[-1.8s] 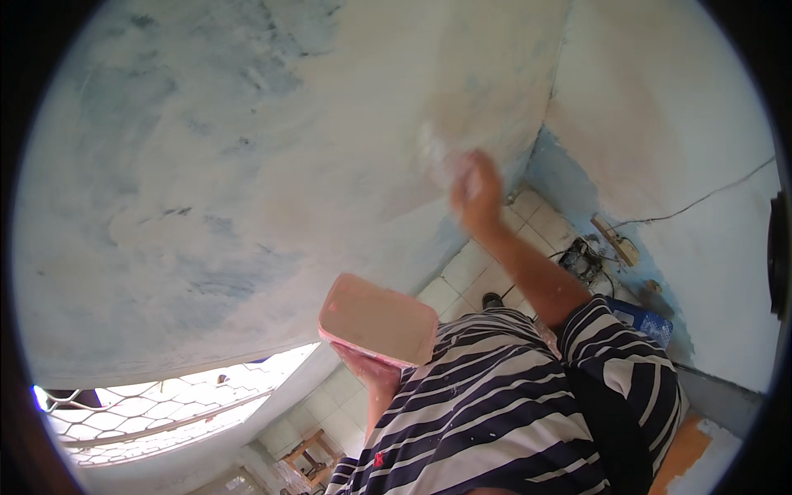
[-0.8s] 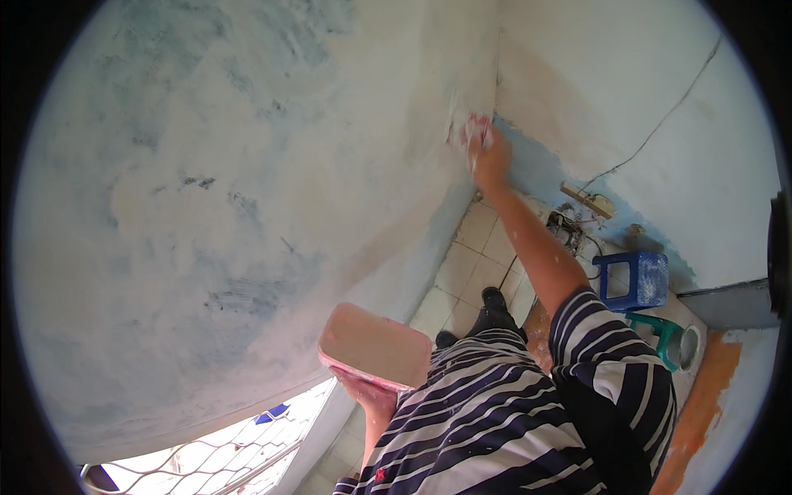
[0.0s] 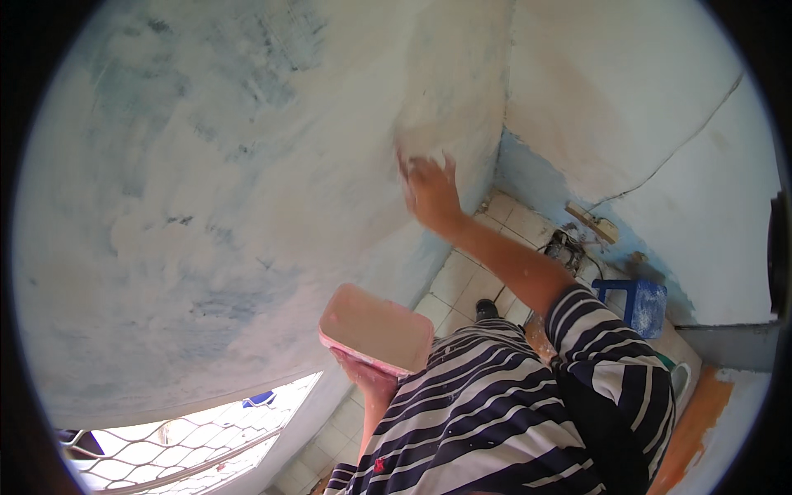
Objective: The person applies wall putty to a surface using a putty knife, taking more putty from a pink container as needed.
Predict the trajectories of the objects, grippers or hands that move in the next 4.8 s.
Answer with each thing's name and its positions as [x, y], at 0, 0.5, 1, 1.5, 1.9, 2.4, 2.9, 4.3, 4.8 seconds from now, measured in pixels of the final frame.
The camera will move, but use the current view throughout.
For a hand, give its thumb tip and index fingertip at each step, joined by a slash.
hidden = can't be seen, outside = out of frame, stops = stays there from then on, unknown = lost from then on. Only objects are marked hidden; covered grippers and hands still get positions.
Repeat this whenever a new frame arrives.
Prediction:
pink plastic putty container: [376, 330] [374, 310] [403, 243] [402, 234] [398, 233] [392, 239] [374, 245] [378, 285] [341, 318]
red putty knife: [406, 167] [447, 158] [452, 251] [451, 232] [440, 265] [482, 223] [493, 210] [437, 126] [376, 194]
left hand: [330, 349]/[345, 322] [333, 339]/[335, 309] [365, 266]/[374, 237] [373, 252]/[378, 236] [372, 257]/[380, 240] [367, 270]/[359, 250] [342, 306]/[329, 259] [339, 313]/[342, 284] [300, 343]/[307, 310]
right hand: [411, 184]/[409, 174] [470, 157]/[453, 140] [483, 258]/[454, 248] [479, 239]/[458, 226] [463, 266]/[444, 256] [485, 218]/[469, 212] [508, 192]/[489, 163] [450, 127]/[447, 105] [393, 204]/[381, 177]

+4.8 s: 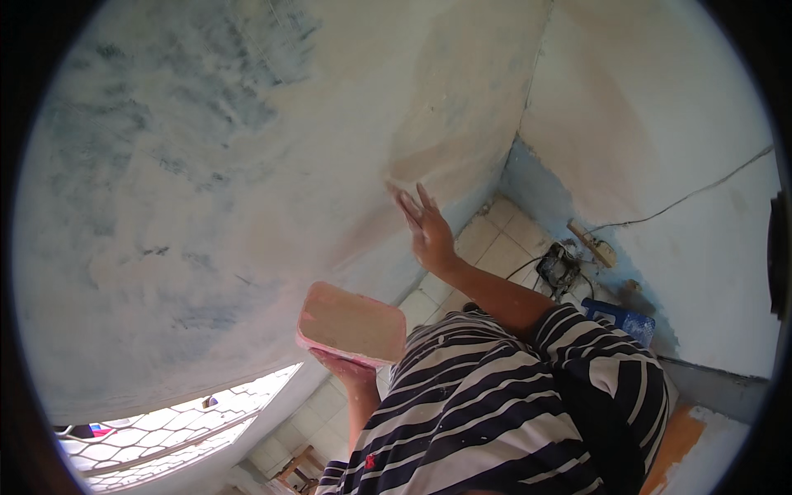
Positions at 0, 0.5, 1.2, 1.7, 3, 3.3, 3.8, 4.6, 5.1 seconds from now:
pink plastic putty container: [351, 325] [344, 324] [343, 317] [350, 317] [368, 334] [351, 332] [321, 343] [304, 350] [304, 350]
red putty knife: [403, 202] [406, 200] [420, 149] [407, 184] [419, 208] [413, 170] [410, 170] [430, 191] [454, 164]
left hand: [307, 347]/[316, 312] [299, 344]/[309, 310] [299, 338]/[309, 305] [306, 339]/[312, 304] [327, 360]/[327, 327] [307, 354]/[314, 322] [271, 349]/[289, 322] [261, 355]/[276, 329] [263, 348]/[280, 329]
right hand: [420, 215]/[412, 185] [422, 220]/[405, 194] [433, 176]/[428, 146] [428, 191]/[409, 166] [426, 223]/[417, 193] [414, 200]/[415, 166] [406, 200]/[411, 168] [421, 194]/[426, 167] [440, 176]/[441, 155]

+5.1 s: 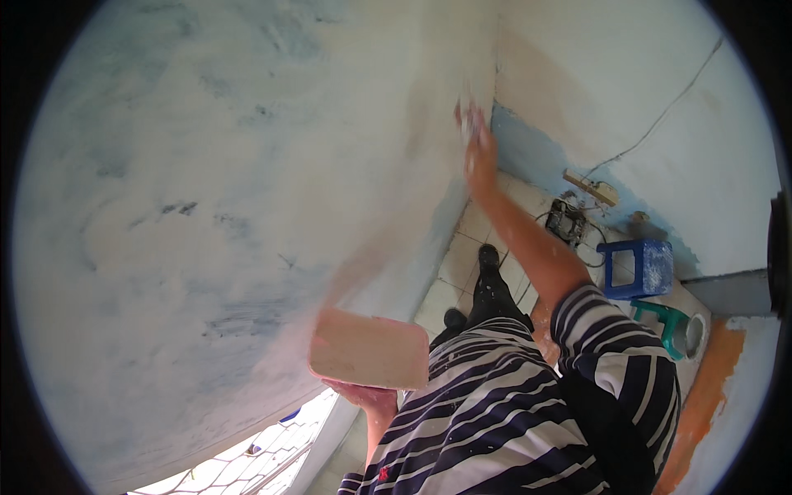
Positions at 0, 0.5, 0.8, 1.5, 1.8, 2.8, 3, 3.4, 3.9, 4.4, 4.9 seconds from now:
pink plastic putty container: [369, 350] [374, 341] [373, 339] [386, 319] [388, 318] [385, 310] [389, 309] [388, 313] [388, 316] [384, 317] [378, 321]
red putty knife: [468, 121] [471, 94] [401, 218] [477, 83] [424, 121] [426, 125] [455, 67] [471, 54] [436, 98] [420, 120] [414, 165]
left hand: [320, 361]/[335, 335] [331, 354]/[346, 327] [319, 354]/[338, 317] [334, 333]/[349, 302] [338, 335]/[350, 304] [343, 319]/[342, 297] [338, 321]/[348, 295] [337, 323]/[351, 299] [338, 323]/[349, 301] [329, 331]/[342, 303] [326, 335]/[338, 300]
right hand: [459, 135]/[453, 116] [463, 120]/[460, 100] [432, 204]/[411, 182] [477, 97]/[471, 83] [438, 128]/[426, 101] [453, 133]/[440, 106] [456, 89]/[449, 66] [472, 87]/[462, 64] [444, 124]/[434, 96] [433, 144]/[424, 112] [426, 171]/[414, 152]

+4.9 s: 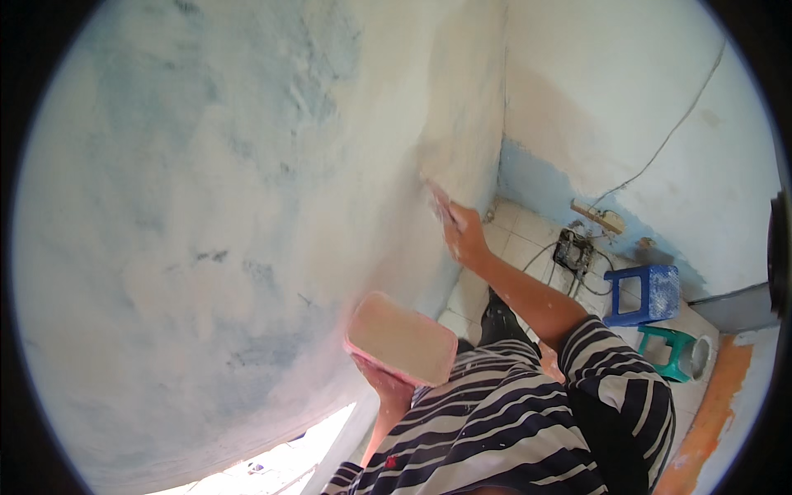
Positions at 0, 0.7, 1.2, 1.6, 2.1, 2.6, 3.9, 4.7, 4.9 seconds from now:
pink plastic putty container: [400, 340] [432, 267] [484, 235] [507, 226] [528, 223] [523, 227] [415, 348] [400, 353] [404, 343]
red putty knife: [439, 202] [495, 260] [559, 223] [585, 229] [607, 215] [600, 218] [479, 77] [462, 164] [496, 84]
left hand: [351, 349]/[364, 319] [393, 288]/[400, 257] [458, 245]/[449, 234] [490, 239]/[471, 229] [499, 253]/[495, 212] [518, 237]/[492, 222] [371, 374]/[368, 338] [364, 344]/[372, 331] [360, 348]/[372, 331]
right hand: [449, 207]/[439, 190] [535, 268]/[511, 255] [586, 234]/[573, 220] [609, 231]/[596, 221] [613, 195]/[595, 183] [600, 196]/[581, 192] [481, 105]/[475, 85] [477, 165]/[467, 136] [493, 116]/[485, 92]

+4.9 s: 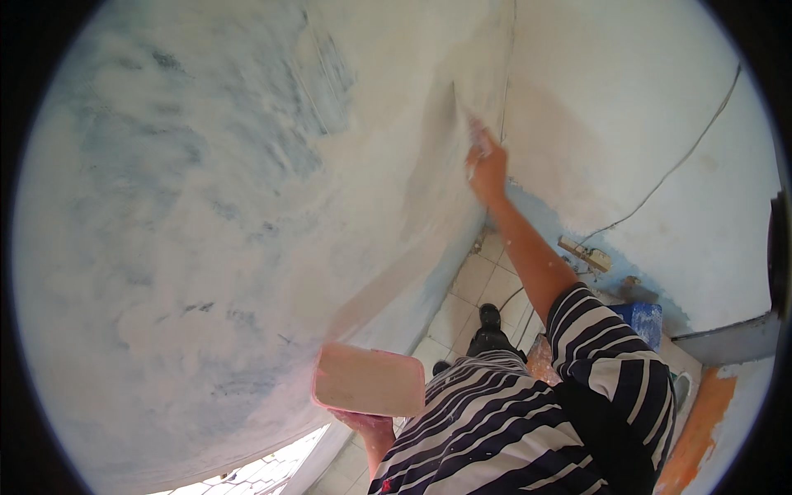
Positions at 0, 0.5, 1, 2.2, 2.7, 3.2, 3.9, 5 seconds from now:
pink plastic putty container: [369, 381] [370, 380] [361, 386] [436, 336] [449, 296] [465, 283] [469, 276] [462, 277]
red putty knife: [474, 127] [465, 120] [460, 108] [403, 264] [501, 227] [487, 257] [485, 242] [475, 252]
left hand: [327, 383]/[339, 368] [328, 394]/[334, 368] [318, 404]/[325, 378] [411, 364]/[393, 336] [434, 311]/[402, 295] [435, 311]/[428, 272] [428, 303]/[415, 268] [433, 303]/[428, 269]
right hand: [468, 160]/[462, 136] [464, 141]/[459, 121] [460, 137]/[455, 125] [433, 255]/[421, 244] [529, 209]/[512, 187] [505, 250]/[483, 231] [495, 248]/[479, 229] [492, 254]/[474, 240]

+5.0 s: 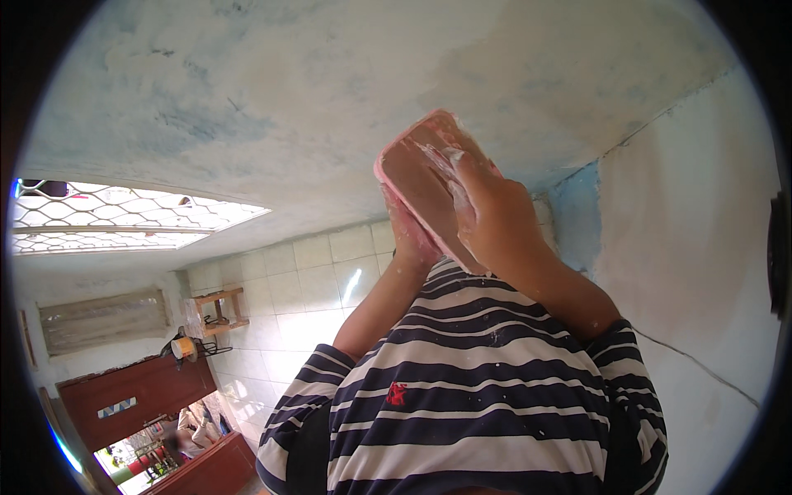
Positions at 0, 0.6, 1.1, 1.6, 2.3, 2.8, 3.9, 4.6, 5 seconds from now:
pink plastic putty container: [433, 186] [433, 184] [431, 184] [435, 191] [419, 189] [423, 191] [419, 201] [358, 202] [330, 194]
red putty knife: [443, 171] [444, 161] [468, 169] [467, 189] [448, 166] [451, 168] [417, 208] [402, 159] [547, 71]
left hand: [382, 179]/[414, 151] [386, 179]/[413, 153] [378, 179]/[402, 150] [373, 181]/[406, 149] [364, 185]/[395, 153] [370, 188]/[405, 160] [371, 187]/[406, 161] [316, 181]/[341, 163] [288, 167]/[317, 155]
right hand: [459, 191]/[451, 159] [460, 183]/[456, 154] [484, 184]/[492, 153] [485, 193]/[481, 157] [462, 180]/[454, 145] [462, 191]/[446, 161] [431, 217]/[423, 187] [414, 158]/[434, 120] [543, 91]/[588, 77]

